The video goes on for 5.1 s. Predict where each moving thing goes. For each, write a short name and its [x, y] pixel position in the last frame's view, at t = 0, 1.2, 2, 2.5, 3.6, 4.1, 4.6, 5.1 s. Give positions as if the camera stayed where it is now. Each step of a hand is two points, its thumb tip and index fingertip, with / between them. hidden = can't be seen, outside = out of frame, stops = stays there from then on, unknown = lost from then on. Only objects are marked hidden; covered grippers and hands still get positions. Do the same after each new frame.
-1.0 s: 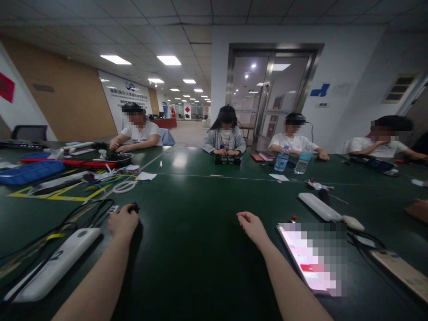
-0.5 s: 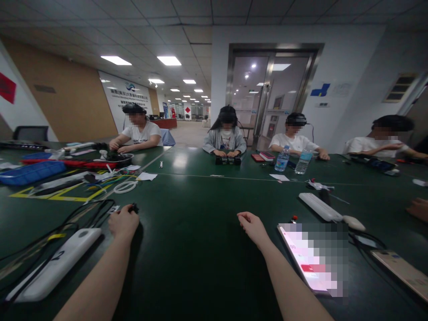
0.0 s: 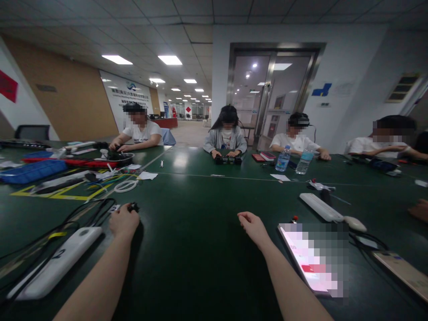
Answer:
small black holder: hidden [130, 209] [210, 233] stops
small silver piece: hidden hidden [217, 235] [216, 236] [246, 210] [246, 209] [218, 225] [216, 233]
right hand: [240, 217]/[237, 216] [240, 217]/[237, 216] [227, 225]/[224, 221] [217, 243]/[214, 237] [246, 209]/[246, 211] [246, 208]/[246, 211] [221, 228]/[220, 224] [217, 239]/[214, 235]

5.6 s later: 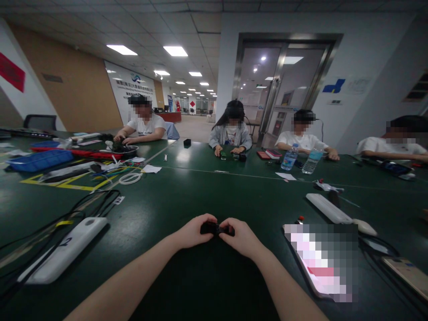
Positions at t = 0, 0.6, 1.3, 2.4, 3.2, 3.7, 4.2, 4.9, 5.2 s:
small black holder: [213, 229] [212, 229] [185, 202] [144, 198] stops
left hand: [212, 237]/[217, 223] [211, 237]/[217, 225] [179, 209]/[186, 204] [143, 199]/[142, 196] [143, 201]/[143, 197] [143, 201]/[141, 195] [143, 201]/[143, 197] [145, 200]/[133, 196] [146, 200]/[134, 198]
right hand: [222, 235]/[219, 231] [220, 237]/[215, 233] [239, 219]/[236, 217] [243, 220]/[240, 216] stops

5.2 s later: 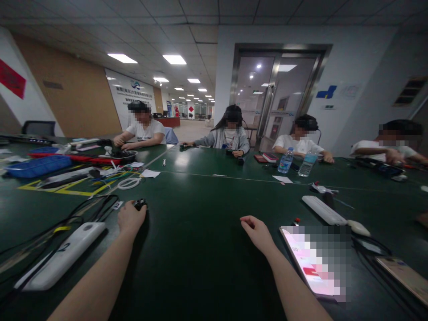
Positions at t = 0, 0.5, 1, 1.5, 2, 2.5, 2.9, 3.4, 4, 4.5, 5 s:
small black holder: [140, 204] [141, 205] [140, 205] [211, 235] stops
small silver piece: hidden hidden hidden [217, 235] [216, 238] [221, 228] [235, 218] [235, 218] [235, 217] [219, 232] [216, 238]
left hand: [144, 204]/[133, 202] [143, 205]/[134, 203] [146, 207]/[137, 205] [210, 243]/[218, 230] [207, 243]/[219, 229] [211, 242]/[219, 229] [210, 242]/[218, 228] [210, 242]/[218, 228] [210, 241]/[218, 228] [211, 243]/[218, 230] [210, 243]/[216, 237]
right hand: [243, 223]/[240, 220] [243, 223]/[240, 220] [243, 223]/[239, 221] [236, 226]/[232, 223] [219, 244]/[215, 235] [221, 232]/[219, 229] [236, 217]/[235, 214] [236, 217]/[235, 214] [237, 217]/[235, 214] [220, 237]/[216, 230] [218, 243]/[213, 238]

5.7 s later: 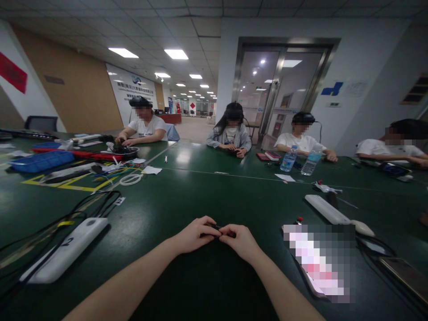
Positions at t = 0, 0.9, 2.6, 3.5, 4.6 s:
small black holder: [215, 230] [140, 202] stops
left hand: [211, 240]/[222, 237] [139, 201]/[138, 199] stops
right hand: [220, 238]/[216, 234] [236, 226]/[233, 222] [241, 226]/[237, 222] stops

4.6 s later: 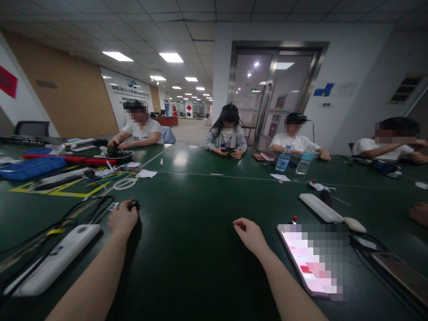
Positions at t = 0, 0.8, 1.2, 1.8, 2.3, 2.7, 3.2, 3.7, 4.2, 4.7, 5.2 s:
small black holder: [135, 205] [164, 206] [215, 238] [212, 237] [212, 237] [212, 236] [211, 235] [211, 234] [209, 234] [210, 236] [215, 232]
small silver piece: hidden hidden [222, 240] [217, 240] [243, 215] [242, 215] [242, 216] [242, 216] [217, 233] [216, 238] hidden
left hand: [134, 206]/[129, 203] [166, 209]/[163, 204] [214, 248]/[220, 231] [210, 246]/[215, 226] [209, 246]/[215, 226] [209, 246]/[216, 228] [209, 243]/[215, 228] [209, 242]/[216, 228] [209, 244]/[216, 228] [209, 243]/[215, 233] [207, 243]/[219, 239]
right hand: [236, 228]/[232, 224] [236, 228]/[232, 224] [235, 227]/[231, 224] [217, 249]/[215, 242] [243, 211]/[244, 214] [241, 213]/[243, 214] [241, 213]/[242, 214] [242, 212]/[243, 215] [218, 237]/[215, 232] [216, 245]/[212, 239] [220, 236]/[217, 230]

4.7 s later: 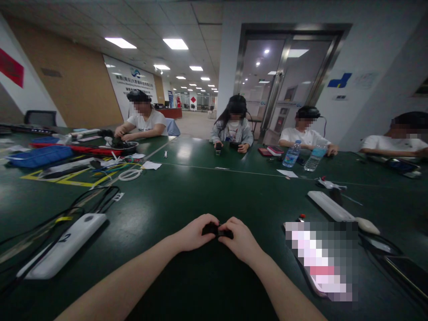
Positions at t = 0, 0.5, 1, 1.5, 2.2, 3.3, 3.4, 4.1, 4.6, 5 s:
small black holder: [215, 230] [220, 227] [158, 193] [141, 194] [143, 196] [142, 195] [142, 195] [141, 196] [174, 198] [215, 233]
left hand: [213, 238]/[220, 228] [211, 237]/[224, 234] [157, 196]/[160, 192] [142, 196]/[134, 191] [141, 196]/[141, 193] [141, 196]/[139, 192] [141, 196]/[137, 192] [141, 197]/[136, 195] [175, 203]/[171, 191] [212, 242]/[221, 222]
right hand: [220, 239]/[216, 233] [225, 231]/[221, 224] [238, 217]/[236, 215] [240, 216]/[237, 214] [239, 217]/[235, 215] [239, 217]/[236, 215] [239, 217]/[235, 215] [239, 216]/[235, 215] [239, 217]/[236, 215] [231, 222]/[227, 220]

